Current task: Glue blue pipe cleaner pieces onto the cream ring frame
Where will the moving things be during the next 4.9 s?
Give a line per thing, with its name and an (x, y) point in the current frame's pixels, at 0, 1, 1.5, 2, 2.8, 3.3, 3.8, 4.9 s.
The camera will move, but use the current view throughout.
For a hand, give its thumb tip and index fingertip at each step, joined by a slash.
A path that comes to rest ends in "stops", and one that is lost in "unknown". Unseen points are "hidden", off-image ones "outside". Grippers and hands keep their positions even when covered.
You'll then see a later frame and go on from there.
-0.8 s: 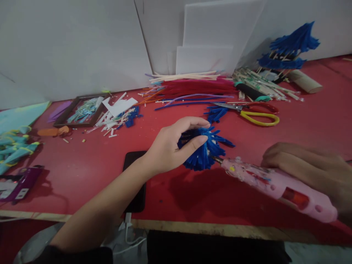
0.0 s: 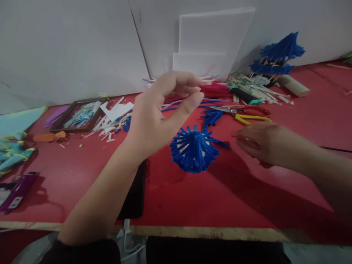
short blue pipe cleaner piece: (221, 143) (227, 109) (229, 107) (223, 140) (219, 156) (210, 156) (208, 153) (206, 154)
left hand: (207, 98)/(202, 91) (214, 120)/(215, 121) (200, 121)/(207, 128) (191, 141)/(196, 151) (200, 133)/(204, 140) (192, 136)/(200, 115) (204, 143)/(197, 123) (207, 144)/(203, 131)

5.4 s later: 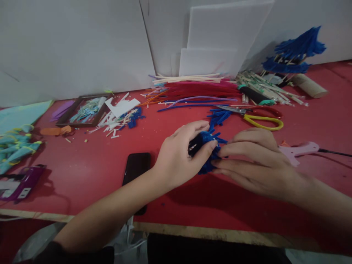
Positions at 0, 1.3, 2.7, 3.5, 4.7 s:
pink hot glue gun: (291, 153) (291, 153) (291, 153) (291, 153) (277, 151)
left hand: (214, 143)/(210, 128) (216, 145)/(212, 128) (214, 146)/(214, 128) (210, 147)/(218, 131) (210, 170)/(181, 117)
right hand: (217, 165)/(218, 169) (217, 168)/(218, 166) (230, 145)/(223, 140) (277, 141)/(269, 126) (291, 152)/(279, 142)

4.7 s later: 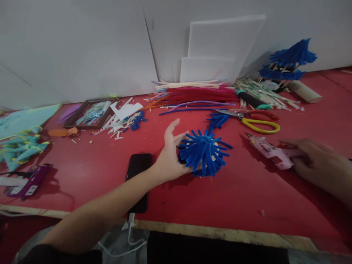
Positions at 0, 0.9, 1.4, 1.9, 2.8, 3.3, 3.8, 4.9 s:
pink hot glue gun: (273, 153) (283, 152) hidden hidden (255, 130) (258, 134) (257, 135) hidden
blue pipe cleaner cone on cream ring frame: (203, 152) (202, 140) stops
left hand: (208, 169)/(181, 120) (206, 153)/(187, 110) (191, 124)/(198, 111) (208, 138)/(214, 122) (208, 135)/(215, 130) stops

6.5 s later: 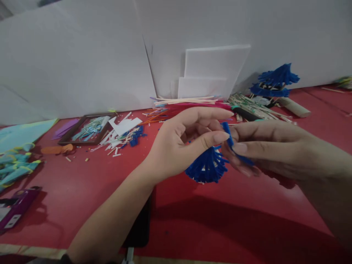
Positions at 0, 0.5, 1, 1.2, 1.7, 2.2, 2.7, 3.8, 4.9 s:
short blue pipe cleaner piece: (235, 149) (257, 149) (256, 136) (248, 141) (242, 165) (221, 159) (220, 162) (218, 164) (218, 164)
left hand: (230, 135)/(233, 121) (239, 139)/(224, 144) (225, 131)/(220, 138) (222, 135)/(222, 145) (215, 146)/(221, 157) (204, 129)/(213, 124) (214, 148)/(207, 135) (217, 150)/(220, 143) (216, 151)/(219, 144)
right hand: (231, 146)/(241, 163) (241, 146)/(256, 164) (231, 143)/(229, 134) (229, 146)/(237, 144) (264, 164)/(256, 163) (237, 169)/(233, 173) (229, 171)/(227, 173) (222, 172)/(222, 175) (226, 175)/(222, 174)

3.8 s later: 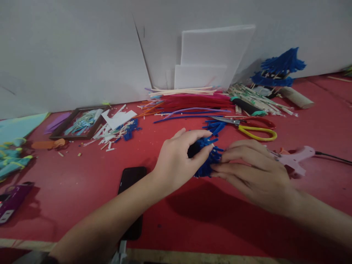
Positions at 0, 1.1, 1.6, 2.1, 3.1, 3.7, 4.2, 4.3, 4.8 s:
pink hot glue gun: (293, 159) (293, 159) (293, 159) (293, 159) (281, 181) (272, 180) (274, 178) (275, 179) (277, 178)
blue pipe cleaner cone on cream ring frame: (205, 157) (205, 157) (206, 156) (197, 156) stops
left hand: (210, 145)/(214, 137) (209, 145)/(214, 138) (211, 145)/(214, 135) (200, 126)/(209, 122) (204, 140)/(210, 132) (207, 149)/(210, 136) (207, 148)/(211, 138) (207, 148)/(211, 139) (203, 139)/(211, 138)
right hand: (215, 168)/(215, 170) (219, 171)/(215, 170) (230, 164)/(223, 162) (301, 158)/(285, 147) (260, 172)/(256, 167) (254, 169)/(254, 170) (256, 167)/(260, 172) (255, 169)/(260, 172) (255, 168)/(263, 171)

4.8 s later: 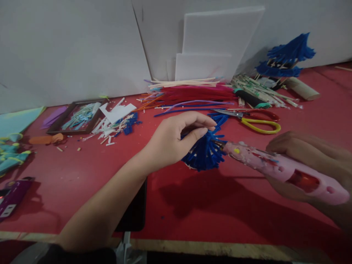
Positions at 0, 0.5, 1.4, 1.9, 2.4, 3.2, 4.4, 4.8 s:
pink hot glue gun: (283, 169) (281, 167) (279, 180) (279, 187) (280, 156) stops
short blue pipe cleaner piece: hidden hidden hidden hidden hidden hidden (211, 103) (212, 118)
left hand: (207, 131)/(215, 130) (195, 121)/(212, 117) (202, 123)/(212, 121) (196, 120)/(211, 118) (178, 109)/(195, 114) (179, 109)/(194, 110) (195, 112)/(198, 105) (217, 119)/(214, 121)
right hand: (260, 160)/(268, 163) (259, 158)/(257, 153) (263, 170)/(265, 170) (282, 173)/(260, 166) (267, 121)/(250, 121) (209, 125)/(204, 117) (221, 106)/(217, 108) (210, 117)/(216, 124)

